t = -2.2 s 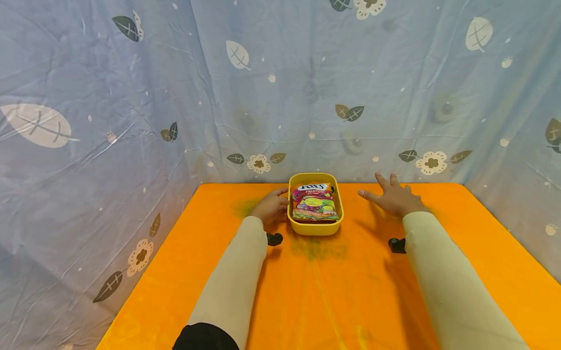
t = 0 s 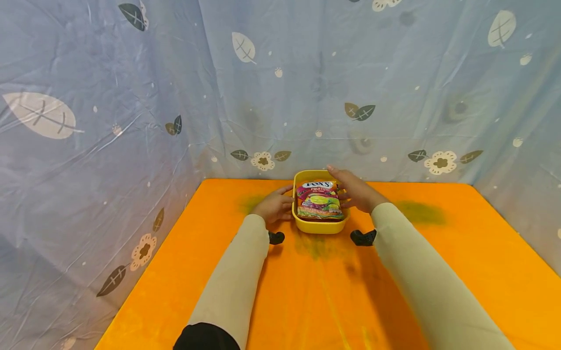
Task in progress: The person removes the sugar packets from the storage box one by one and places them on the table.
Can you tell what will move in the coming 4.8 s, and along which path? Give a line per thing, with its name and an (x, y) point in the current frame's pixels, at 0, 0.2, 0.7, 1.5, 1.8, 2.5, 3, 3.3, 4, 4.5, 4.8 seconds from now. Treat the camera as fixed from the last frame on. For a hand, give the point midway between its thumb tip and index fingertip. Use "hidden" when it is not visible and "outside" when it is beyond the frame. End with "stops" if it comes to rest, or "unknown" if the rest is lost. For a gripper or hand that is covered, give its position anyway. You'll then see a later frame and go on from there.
red-orange Fox's candy packet: (319, 199) (319, 200) (318, 198) (318, 197) (320, 196) (337, 184) (356, 181) (364, 183) (374, 186) (375, 198) (375, 201)
right hand: (333, 170) (327, 172) (322, 182) (323, 189) (327, 187) (345, 175) (365, 174) (373, 175) (385, 179) (386, 191) (386, 195)

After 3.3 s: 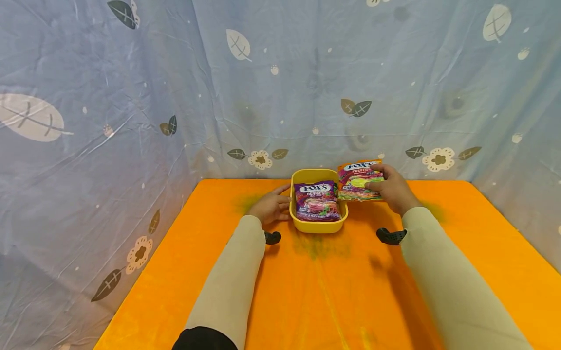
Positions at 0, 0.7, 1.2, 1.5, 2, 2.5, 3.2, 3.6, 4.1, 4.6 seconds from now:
red-orange Fox's candy packet: (361, 181) (372, 184) (372, 197) (373, 200) stops
right hand: (371, 173) (383, 177) (384, 189) (384, 193) (391, 194) (401, 195) (398, 182) (386, 177) (365, 176) (343, 175)

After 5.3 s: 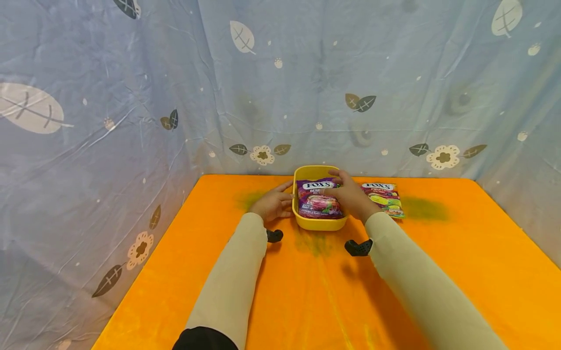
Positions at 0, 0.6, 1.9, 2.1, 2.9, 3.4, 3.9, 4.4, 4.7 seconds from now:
purple Fox's candy packet: (319, 198) (319, 198) (318, 192) (319, 191) (323, 189) (337, 180) (350, 177) (365, 174) (373, 175)
right hand: (327, 180) (325, 183) (326, 185) (327, 184) (334, 177) (351, 170) (364, 167) (381, 164) (390, 165)

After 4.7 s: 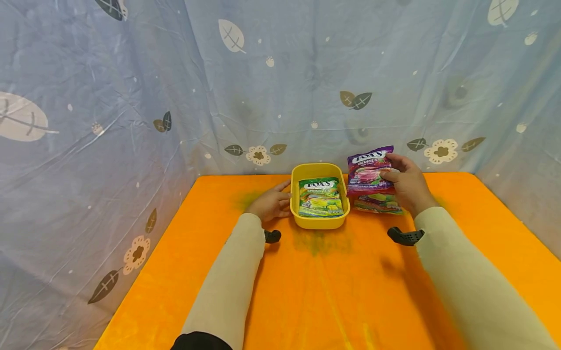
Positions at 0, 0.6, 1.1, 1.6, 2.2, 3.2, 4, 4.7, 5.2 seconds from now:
purple Fox's candy packet: (370, 172) (403, 177) (414, 182) (418, 191) (422, 201) stops
right hand: (386, 161) (420, 164) (435, 169) (439, 178) (447, 191) (402, 175) (344, 168) (323, 178) (321, 181)

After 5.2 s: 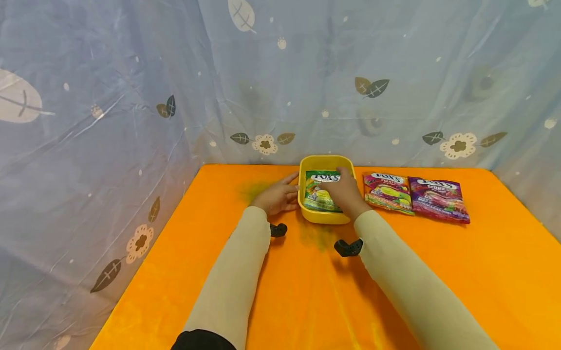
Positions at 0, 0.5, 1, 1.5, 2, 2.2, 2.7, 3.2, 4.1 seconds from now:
green Fox's candy packet: (325, 191) (323, 191) (320, 191) (322, 191) (322, 191) (321, 191) (321, 189) (321, 187) (344, 167)
right hand: (331, 174) (324, 178) (320, 180) (321, 180) (324, 179) (325, 179) (326, 178) (329, 173) (357, 154)

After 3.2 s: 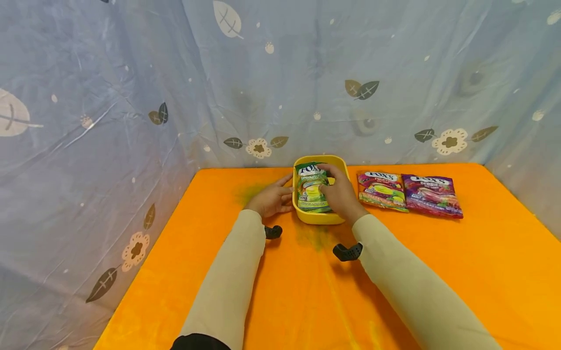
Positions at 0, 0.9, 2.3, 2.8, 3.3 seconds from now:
green Fox's candy packet: (315, 188) (336, 167) (393, 217) (394, 226) (396, 228)
right hand: (321, 174) (348, 153) (408, 197) (404, 207) (404, 185)

